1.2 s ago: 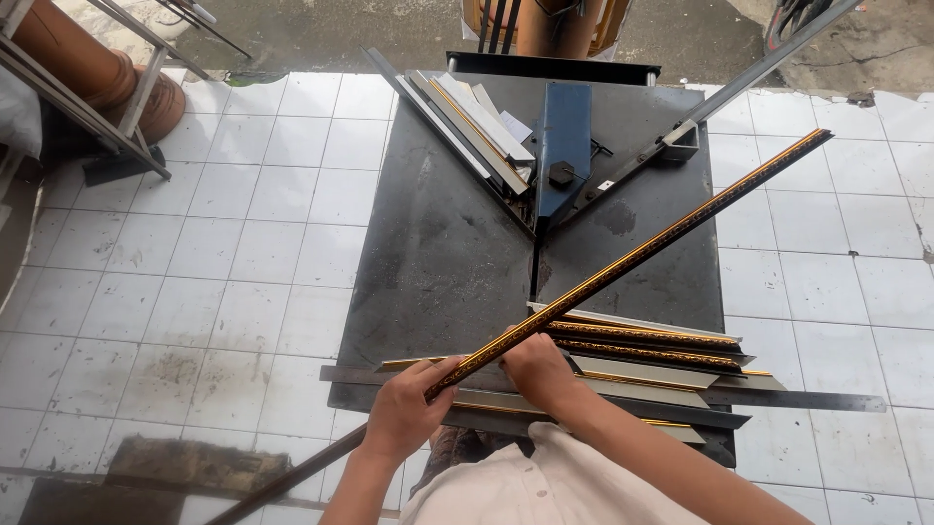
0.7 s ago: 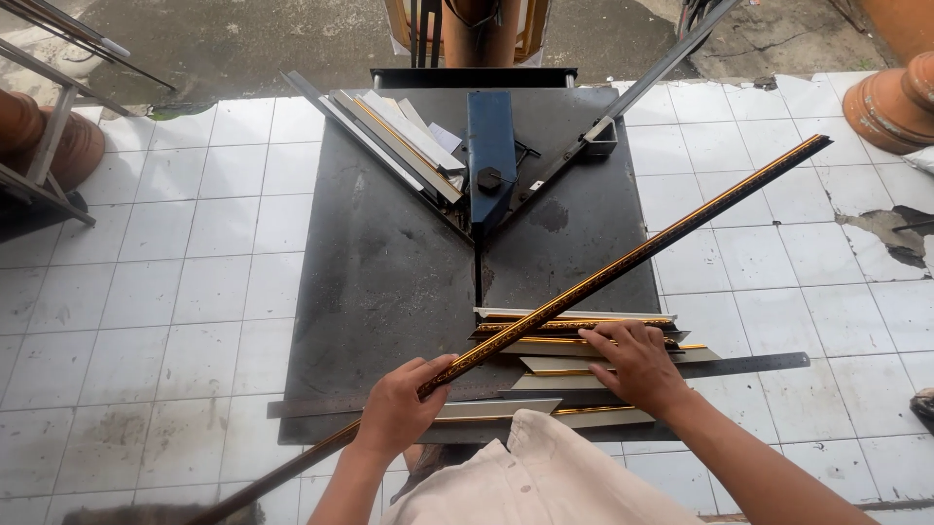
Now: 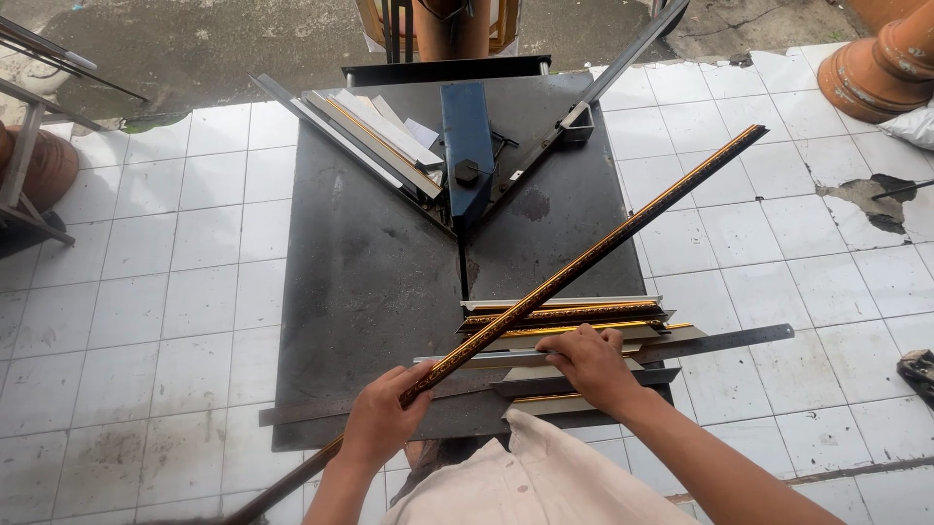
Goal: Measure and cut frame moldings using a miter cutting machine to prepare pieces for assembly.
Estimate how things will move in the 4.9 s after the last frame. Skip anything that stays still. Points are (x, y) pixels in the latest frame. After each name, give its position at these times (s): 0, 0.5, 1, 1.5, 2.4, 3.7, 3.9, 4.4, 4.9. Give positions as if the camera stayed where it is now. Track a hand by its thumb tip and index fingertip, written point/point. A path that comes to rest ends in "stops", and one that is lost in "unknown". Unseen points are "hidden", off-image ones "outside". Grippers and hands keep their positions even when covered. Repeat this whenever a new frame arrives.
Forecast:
long gold and black frame molding: (504, 324) (510, 335) (506, 366) (409, 324) (423, 312) (424, 294) stops
short grey-backed mitered molding piece: (518, 357) (571, 350) stops
left hand: (428, 395)/(436, 359) (441, 397)/(450, 364) (444, 416)/(449, 386) (359, 383)/(362, 362) (368, 384)/(367, 364) (434, 299)/(438, 283) (418, 296)/(426, 281) (423, 299)/(431, 288) (419, 291)/(426, 279)
right hand: (550, 355)/(539, 350) (567, 428)/(560, 401) (565, 362)/(561, 359) (477, 325)/(475, 296) (481, 321)/(475, 304) (494, 231)/(489, 216) (494, 226)/(488, 212) (496, 226)/(497, 210) (492, 219)/(496, 204)

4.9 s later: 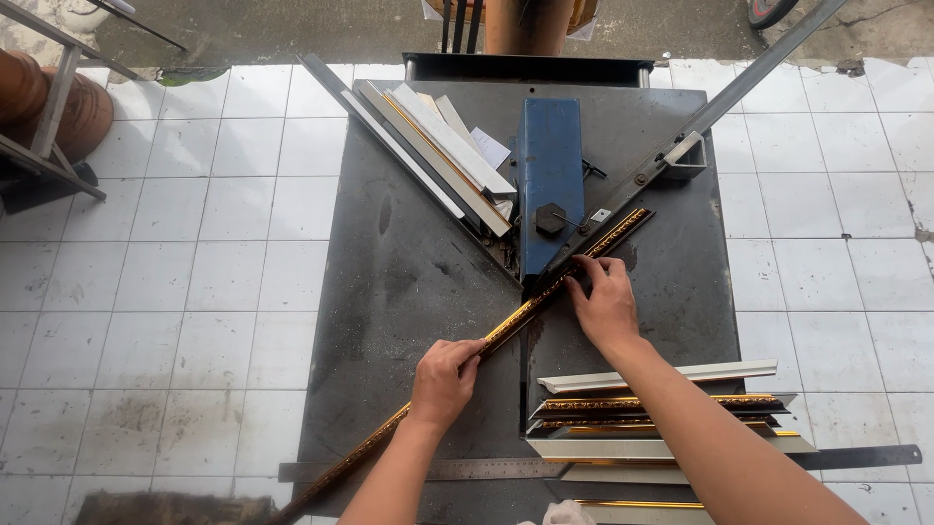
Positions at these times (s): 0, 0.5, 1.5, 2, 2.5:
right hand: (571, 279)/(577, 260) (565, 307)/(572, 276) (557, 311)/(566, 281) (559, 288)/(581, 282) (554, 307)/(569, 277)

